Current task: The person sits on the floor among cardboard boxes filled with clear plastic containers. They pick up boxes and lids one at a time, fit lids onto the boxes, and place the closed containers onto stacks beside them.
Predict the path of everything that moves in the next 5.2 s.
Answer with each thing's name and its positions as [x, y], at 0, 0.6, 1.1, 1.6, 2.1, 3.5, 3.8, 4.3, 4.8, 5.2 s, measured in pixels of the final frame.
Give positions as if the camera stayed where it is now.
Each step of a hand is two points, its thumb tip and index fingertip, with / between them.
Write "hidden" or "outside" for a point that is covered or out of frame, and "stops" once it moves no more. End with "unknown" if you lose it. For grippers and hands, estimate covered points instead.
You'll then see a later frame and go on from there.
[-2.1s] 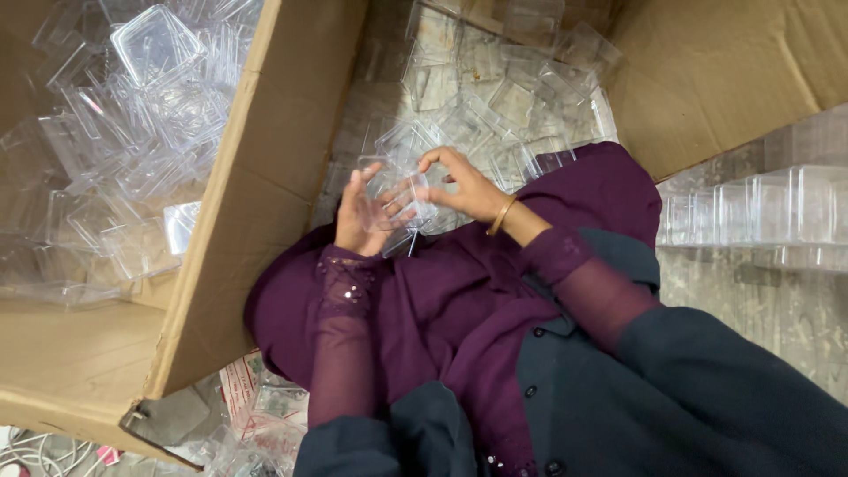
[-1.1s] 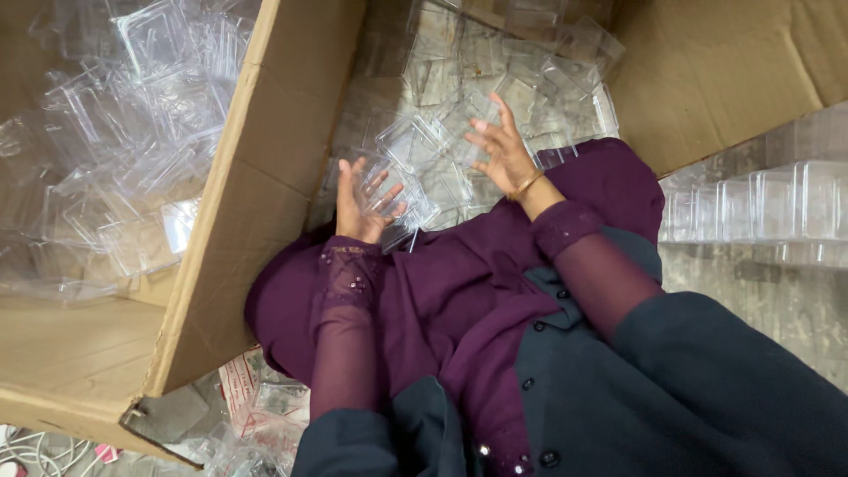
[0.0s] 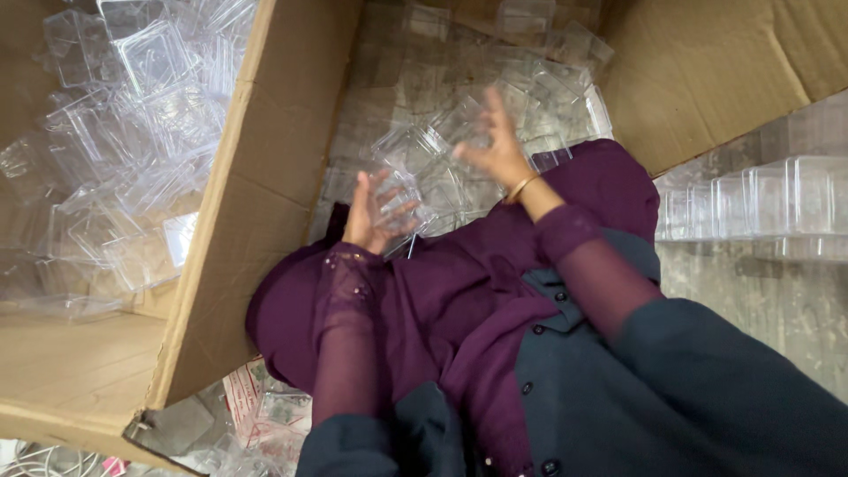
clear plastic lid: [388, 203] [394, 148] [401, 202] [411, 203] [415, 207] outside outside hidden hidden hidden
clear plastic box: hidden [519, 79] [447, 184] [440, 201] [444, 204] outside outside hidden hidden hidden
clear plastic lid: hidden hidden hidden hidden hidden hidden hidden hidden [406, 196] [430, 210]
clear plastic box: hidden hidden hidden hidden hidden hidden hidden [537, 144] [501, 164] [452, 204]
left hand: [357, 174]/[384, 171] [355, 124]/[374, 113] [370, 175]/[403, 174] [386, 178]/[417, 177] [392, 182]/[426, 180] [372, 178]/[384, 176] [378, 177]/[391, 176] [398, 179]/[405, 171] [377, 174]/[395, 169] [402, 183]/[438, 179]
right hand: [456, 151]/[491, 81] [534, 40]/[531, 45] [442, 223]/[439, 128] [435, 240]/[417, 154] [438, 247]/[422, 161] [833, 186]/outside [841, 171]/outside [525, 152]/[527, 140] [496, 174]/[502, 158] [463, 213]/[463, 193]

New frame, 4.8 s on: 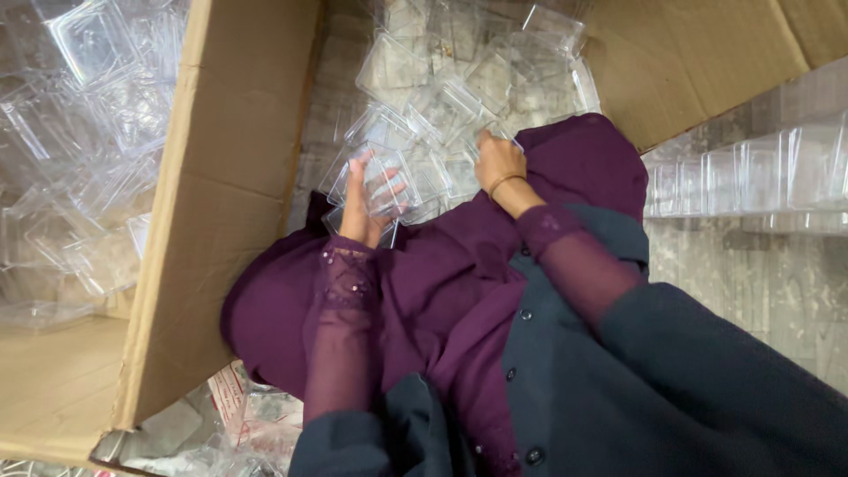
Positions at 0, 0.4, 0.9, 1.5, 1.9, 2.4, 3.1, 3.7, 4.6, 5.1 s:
clear plastic lid: [384, 183] [409, 197] [411, 197] [411, 196] [426, 202] outside outside outside outside hidden
clear plastic box: [485, 143] [433, 190] [448, 187] [442, 193] [451, 202] outside outside outside outside hidden
tall stack of clear plastic containers: [751, 170] [751, 170] [751, 170] [751, 170] [751, 170] [751, 170] [751, 170] [751, 170] [780, 167] outside
left hand: [350, 161]/[371, 154] [377, 171]/[417, 164] [383, 166]/[416, 160] [393, 171]/[423, 165] [399, 173]/[433, 170] [369, 165]/[384, 160] [368, 164]/[382, 160] [366, 167]/[378, 163] [353, 167]/[370, 164] [339, 168]/[367, 165]
right hand: [479, 154]/[485, 137] [443, 202]/[443, 179] [438, 214]/[456, 132] [440, 240]/[427, 151] [432, 238]/[430, 151] outside [826, 214]/outside [766, 211]/outside [656, 201]/[730, 190] [685, 269]/[737, 262]

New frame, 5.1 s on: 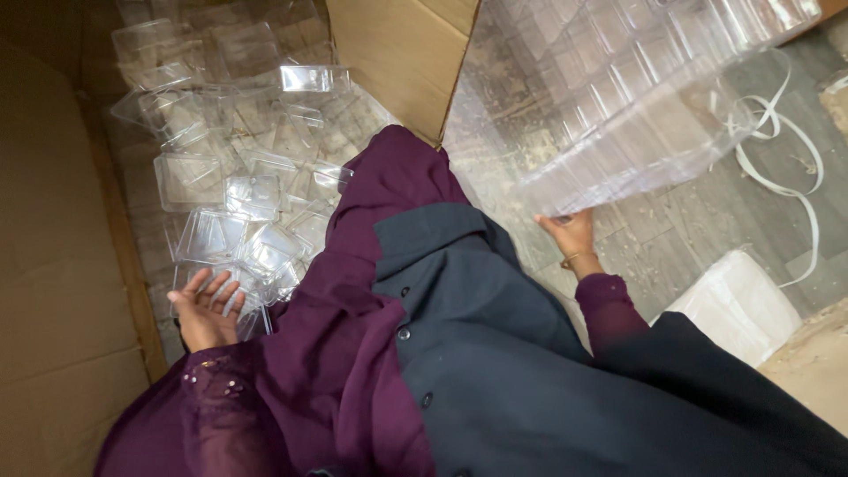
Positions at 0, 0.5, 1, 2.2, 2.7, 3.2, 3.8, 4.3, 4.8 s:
tall stack of clear plastic containers: [636, 148] [707, 126] [683, 104] [571, 35] hidden hidden hidden hidden hidden
left hand: [170, 292]/[207, 272] [165, 296]/[206, 274] [170, 290]/[210, 270] [167, 301]/[184, 284] [165, 290]/[182, 273] [175, 284]/[192, 267] [185, 277]/[198, 260] [174, 287]/[174, 274] [168, 284]/[169, 272]
right hand: [532, 213]/[566, 186] [581, 182]/[620, 155] [577, 164]/[615, 136] [441, 132]/[448, 127] [398, 170]/[409, 148] [324, 148]/[323, 149] [278, 197]/[271, 199] [280, 246]/[257, 244] [248, 236]/[243, 235]

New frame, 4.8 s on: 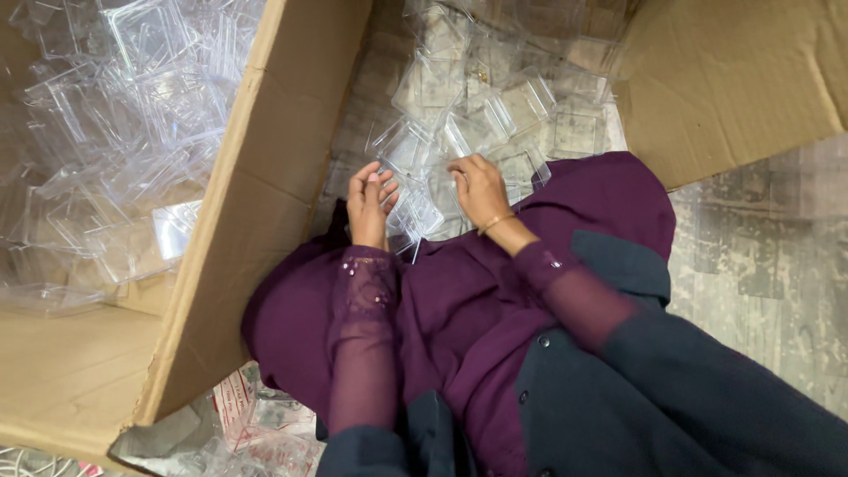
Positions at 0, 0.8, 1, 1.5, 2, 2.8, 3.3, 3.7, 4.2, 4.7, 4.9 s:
clear plastic lid: hidden [356, 196] [363, 194] [417, 202] [421, 204] [427, 213] [456, 210] [743, 238] hidden hidden hidden
clear plastic box: hidden [361, 124] [368, 128] [449, 200] [453, 203] [457, 211] [485, 212] [739, 248] hidden hidden hidden
clear plastic lid: hidden hidden hidden hidden hidden hidden hidden hidden [452, 203] [434, 199] [439, 200]
clear plastic box: hidden hidden hidden hidden hidden hidden hidden hidden [462, 217] [475, 203] [471, 200]
left hand: [375, 172]/[374, 161] [312, 194]/[333, 181] [326, 182]/[347, 168] [395, 177]/[426, 170] [402, 180]/[431, 171] [409, 185]/[440, 183] [421, 185]/[451, 185] [404, 181]/[413, 175] [444, 218]/[430, 163] [416, 181]/[430, 169] [419, 184]/[440, 172]
right hand: [454, 172]/[449, 168] [351, 161]/[351, 104] [376, 163]/[379, 97] [450, 239]/[434, 156] [452, 247]/[437, 167] [456, 255]/[445, 178] [476, 254]/[486, 177] [707, 246]/[785, 223] [457, 217]/[469, 179] [471, 224]/[476, 167] [466, 245]/[467, 157]

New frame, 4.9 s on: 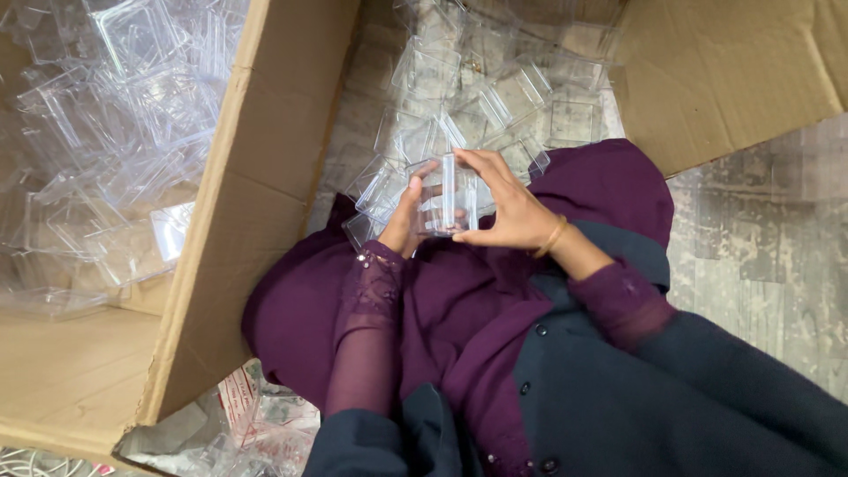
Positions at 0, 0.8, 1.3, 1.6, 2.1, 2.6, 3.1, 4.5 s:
clear plastic lid: [432, 195] [436, 204] [435, 207] [444, 210] [726, 245] [724, 238] stops
clear plastic box: [464, 193] [465, 201] [461, 205] [469, 209] [708, 249] [703, 238] stops
clear plastic lid: hidden hidden hidden hidden hidden hidden [439, 203] [396, 187]
left hand: [413, 179]/[434, 166] [421, 182]/[447, 172] [426, 185]/[447, 178] [429, 185]/[453, 180] [388, 176]/[391, 162] [387, 175]/[393, 166] [409, 175]/[415, 161] [358, 166]/[393, 144]
right hand: [461, 239]/[459, 150] [465, 247]/[454, 162] [459, 248]/[452, 166] [461, 249]/[456, 162] [687, 251]/[764, 220] [546, 188]/[552, 165] [446, 226]/[440, 203] [499, 174]/[501, 157]

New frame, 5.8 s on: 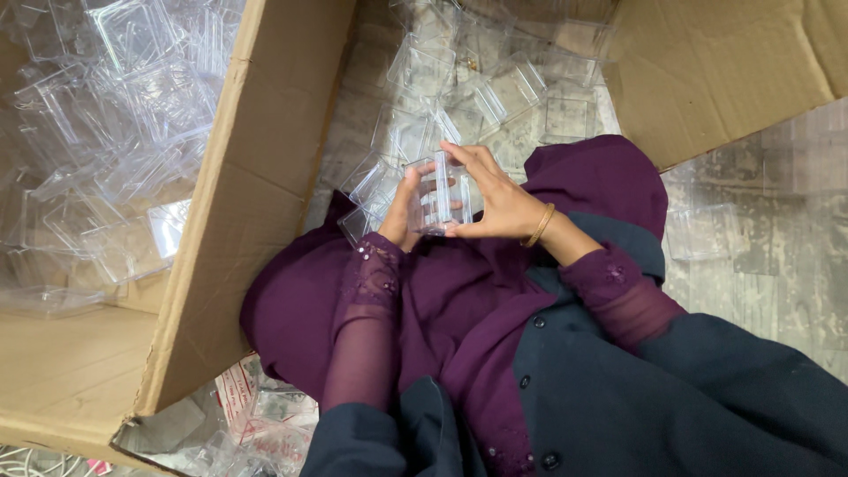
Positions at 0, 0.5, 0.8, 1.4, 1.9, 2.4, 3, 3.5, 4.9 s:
clear plastic lid: [425, 195] [429, 199] [433, 201] [749, 229] [738, 221] [753, 225] stops
clear plastic box: [456, 192] [459, 196] [462, 202] [729, 231] [718, 223] [733, 228] stops
clear plastic lid: hidden hidden hidden hidden hidden hidden [460, 174] [404, 187] [429, 200]
clear plastic box: hidden hidden hidden hidden hidden hidden hidden [481, 168] [457, 200]
left hand: [410, 168]/[439, 163] [412, 171]/[443, 169] [414, 173]/[443, 171] [391, 169]/[393, 160] [392, 171]/[395, 163] [398, 175]/[400, 163] [402, 172]/[407, 166] [375, 162]/[398, 156] [413, 169]/[444, 171]
right hand: [452, 236]/[442, 143] [451, 242]/[439, 154] [449, 244]/[443, 153] [700, 242]/[783, 209] [692, 235]/[770, 204] [618, 168]/[619, 152] [490, 184]/[475, 176] [489, 167]/[474, 157] [450, 244]/[444, 155]

